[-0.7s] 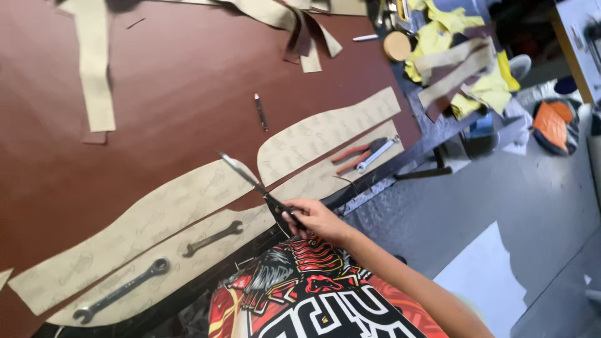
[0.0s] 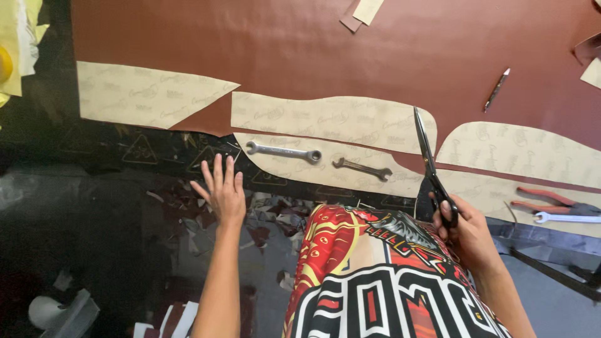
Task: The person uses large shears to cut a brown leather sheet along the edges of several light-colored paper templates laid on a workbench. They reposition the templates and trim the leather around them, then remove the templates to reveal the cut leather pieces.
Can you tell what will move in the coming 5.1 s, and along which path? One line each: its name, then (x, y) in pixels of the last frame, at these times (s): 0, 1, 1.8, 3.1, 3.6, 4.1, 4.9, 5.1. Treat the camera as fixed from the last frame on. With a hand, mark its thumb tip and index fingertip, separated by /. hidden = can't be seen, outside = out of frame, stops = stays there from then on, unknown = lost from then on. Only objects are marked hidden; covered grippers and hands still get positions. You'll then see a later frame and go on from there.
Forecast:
large black shears: (432, 173) (450, 185) outside outside stops
red-handled pliers: (559, 203) (559, 203) (559, 203) (577, 207) (579, 204) (573, 198) (544, 148) (535, 149)
shiny silver wrench: (569, 218) (569, 218) (569, 218) (562, 219) (563, 225) (550, 227) outside outside
left hand: (240, 174)/(229, 157) (219, 260)/(196, 245) (486, 196)/(491, 185) (576, 208)/(586, 198) (569, 211)/(585, 194) (566, 207)/(577, 191) (537, 152)/(553, 132) (545, 183)/(556, 169)
right hand: (444, 204)/(431, 198) (464, 212)/(447, 203) outside outside (596, 241)/(600, 231) (590, 242)/(590, 231) outside outside

